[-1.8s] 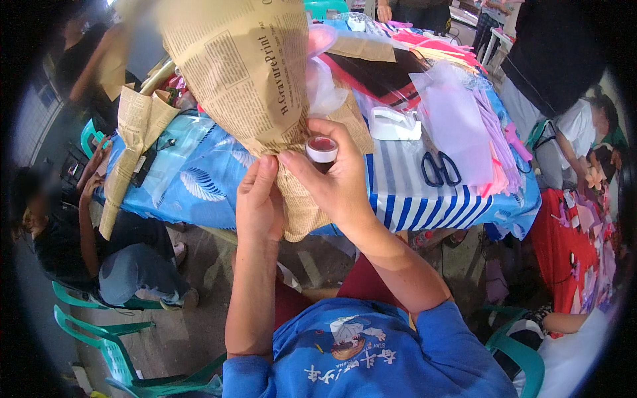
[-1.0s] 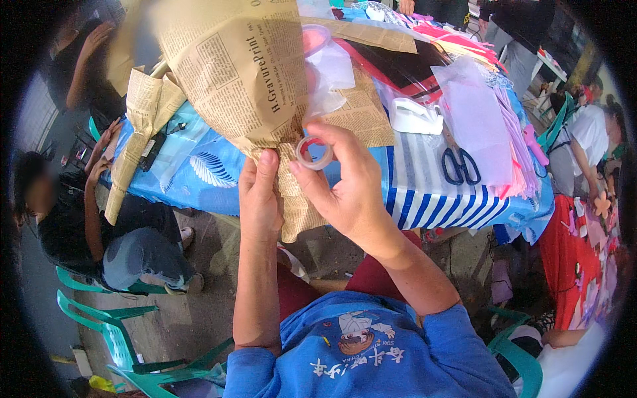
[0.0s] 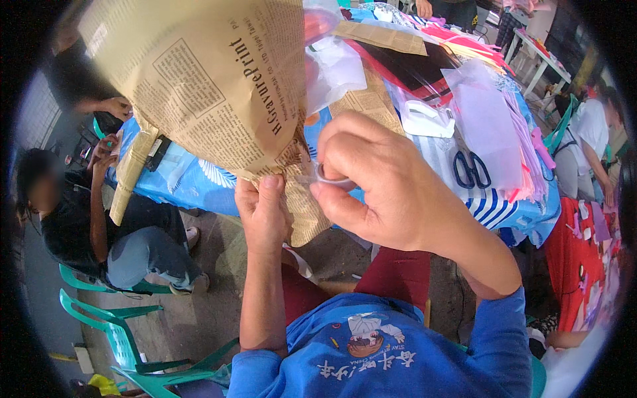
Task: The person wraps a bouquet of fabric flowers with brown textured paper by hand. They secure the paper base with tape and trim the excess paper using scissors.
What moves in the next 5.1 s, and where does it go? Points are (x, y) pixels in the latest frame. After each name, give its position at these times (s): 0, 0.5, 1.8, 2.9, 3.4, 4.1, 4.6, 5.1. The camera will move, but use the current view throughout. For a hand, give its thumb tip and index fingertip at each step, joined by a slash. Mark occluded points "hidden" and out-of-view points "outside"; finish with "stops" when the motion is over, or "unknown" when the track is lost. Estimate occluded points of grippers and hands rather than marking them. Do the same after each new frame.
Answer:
fabric flower bouquet in brown printed paper: (224, 104) (226, 102) (250, 121) (290, 76) (267, 89) (244, 114) (254, 127) (256, 132)
small roll of clear tape: (333, 177) (348, 155) hidden (344, 152) (286, 178) (319, 216) (366, 165) (358, 182)
left hand: (268, 175)/(264, 146) (258, 176)/(266, 154) (250, 195)/(278, 160) (288, 137)/(307, 127) (252, 152)/(296, 130) (244, 163)/(274, 144) (248, 167)/(277, 150) (260, 167)/(280, 159)
right hand: (326, 187)/(348, 177) (319, 158)/(342, 160) (309, 179)/(309, 170) (322, 157)/(341, 127) (301, 190)/(303, 163) (310, 236)/(320, 217) (346, 165)/(364, 171) (329, 190)/(335, 183)

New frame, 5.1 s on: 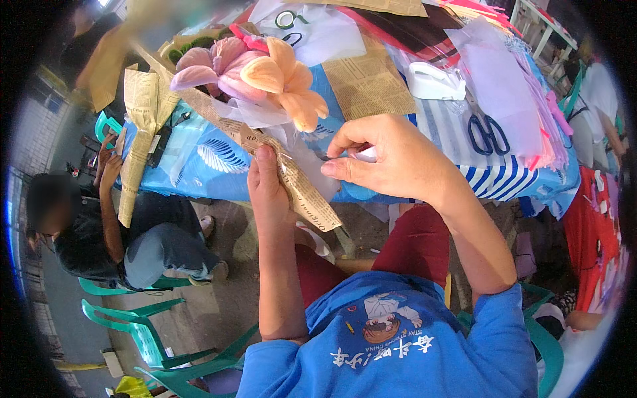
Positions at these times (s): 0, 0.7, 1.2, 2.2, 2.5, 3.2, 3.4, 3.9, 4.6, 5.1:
fabric flower bouquet in brown printed paper: (249, 111) (246, 114) (245, 117) (269, 118) (269, 119) (263, 125) (264, 123) (267, 120) (285, 125) (295, 117)
small roll of clear tape: (364, 153) (363, 153) (369, 156) (385, 163) (377, 152) (371, 150) (371, 148) (376, 149) hidden hidden
left hand: (258, 147)/(279, 136) (266, 157)/(273, 142) (231, 177)/(284, 141) (260, 180)/(301, 135) (257, 180)/(300, 139) (247, 188)/(301, 144) (250, 188)/(305, 147) (256, 189)/(309, 146) (252, 194)/(324, 153) (263, 174)/(327, 139)
right hand: (333, 165)/(339, 157) (329, 152)/(341, 152) (287, 217)/(297, 218) (351, 159)/(365, 157) (346, 148)/(358, 148) (339, 148)/(347, 147) (336, 148)/(343, 146) (344, 146)/(347, 145) (347, 150)/(344, 150) (344, 148)/(335, 142)

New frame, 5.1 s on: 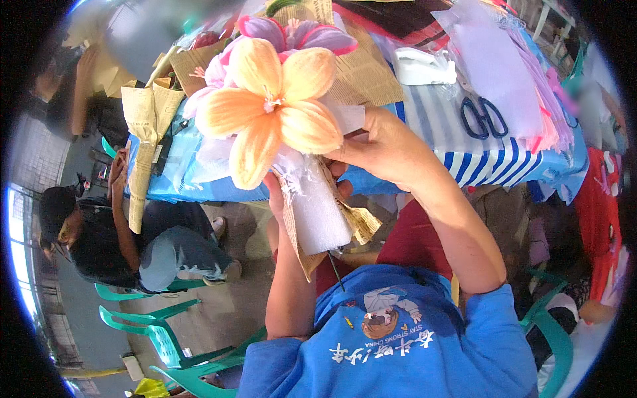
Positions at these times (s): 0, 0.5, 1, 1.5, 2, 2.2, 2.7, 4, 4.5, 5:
fabric flower bouquet in brown printed paper: (274, 119) (259, 82) outside outside outside outside outside (201, 12) outside outside
small roll of clear tape: hidden hidden hidden hidden (262, 5) (211, 67) (225, 78) hidden hidden hidden
left hand: (249, 177)/(310, 137) (275, 136)/(287, 102) (191, 39)/(218, 17) (196, 7)/outside (212, 21)/(202, 11) (211, 26)/(190, 16) (191, 56)/(181, 40) (246, 61)/(244, 47) (239, 40)/(215, 37) (245, 49)/(223, 42)
right hand: (322, 145)/(316, 139) (321, 117)/(314, 107) outside outside (215, 19)/(235, 12) (181, 74)/(194, 63) (192, 86)/(211, 74) (277, 39)/(282, 34) (250, 33)/(249, 17) (211, 53)/(221, 30)

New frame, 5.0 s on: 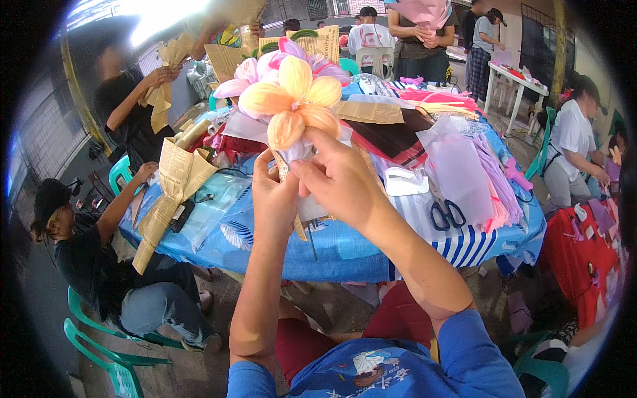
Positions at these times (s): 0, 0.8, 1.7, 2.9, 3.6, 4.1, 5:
fabric flower bouquet in brown printed paper: (287, 104) (287, 109) (289, 103) (285, 105) (274, 109) (277, 112) (286, 113)
left hand: (302, 161)/(281, 148) (301, 167)/(281, 149) (306, 159)/(292, 142) (300, 164)/(289, 143) (291, 166)/(281, 143) (298, 166)/(287, 143) (304, 172)/(295, 149)
right hand: (297, 164)/(300, 149) (293, 183)/(297, 160) (315, 175)/(311, 157) (340, 127)/(337, 134) (341, 145)/(341, 154) (345, 128)/(344, 135) (343, 118)/(336, 99)

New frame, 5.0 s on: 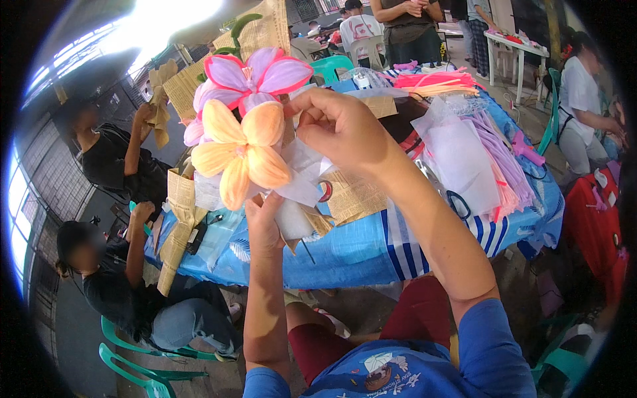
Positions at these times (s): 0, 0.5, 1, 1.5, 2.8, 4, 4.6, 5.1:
fabric flower bouquet in brown printed paper: (249, 139) (254, 139) (247, 139) (249, 136) (222, 135) (238, 141) (250, 137) (269, 138)
left hand: (280, 191)/(273, 168) (287, 187)/(275, 165) (278, 185)/(268, 163) (284, 185)/(272, 164) (274, 177)/(250, 159) unknown
right hand: (299, 134)/(290, 116) (289, 135)/(300, 131) (307, 152)/(309, 155) (307, 152)/(309, 147) (241, 190)/(222, 173) (228, 235)/(229, 228) (348, 171)/(351, 154) (305, 131)/(296, 117)

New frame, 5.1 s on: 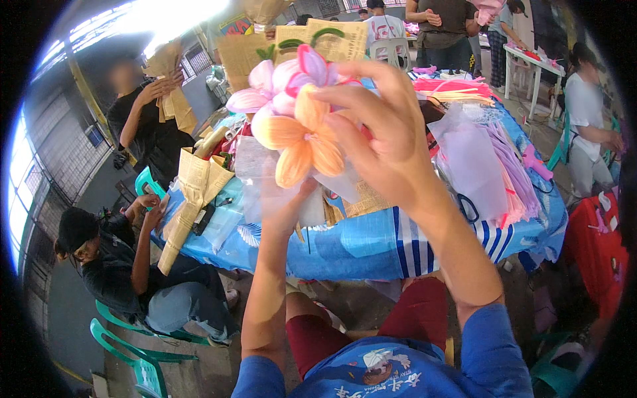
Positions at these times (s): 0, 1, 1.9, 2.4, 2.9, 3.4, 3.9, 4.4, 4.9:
fabric flower bouquet in brown printed paper: (297, 121) (297, 142) (306, 146) (332, 179) (313, 194) (314, 204) (317, 208) (316, 197) (282, 204)
left hand: (316, 181)/(291, 153) (314, 197)/(286, 160) (329, 199)/(324, 183) (340, 247)/(332, 217) (284, 260)/(264, 231) (284, 261)/(284, 247) (280, 249)/(277, 242) (272, 264)/(269, 243) (309, 251)/(308, 234)
right hand: (339, 115)/(333, 101) (227, 145)/(221, 144) (332, 229)/(341, 188) (353, 259)/(354, 224) (340, 270)/(343, 246) (345, 273)/(345, 242) (344, 276)/(343, 244) (337, 266)/(340, 234) (312, 266)/(328, 223)

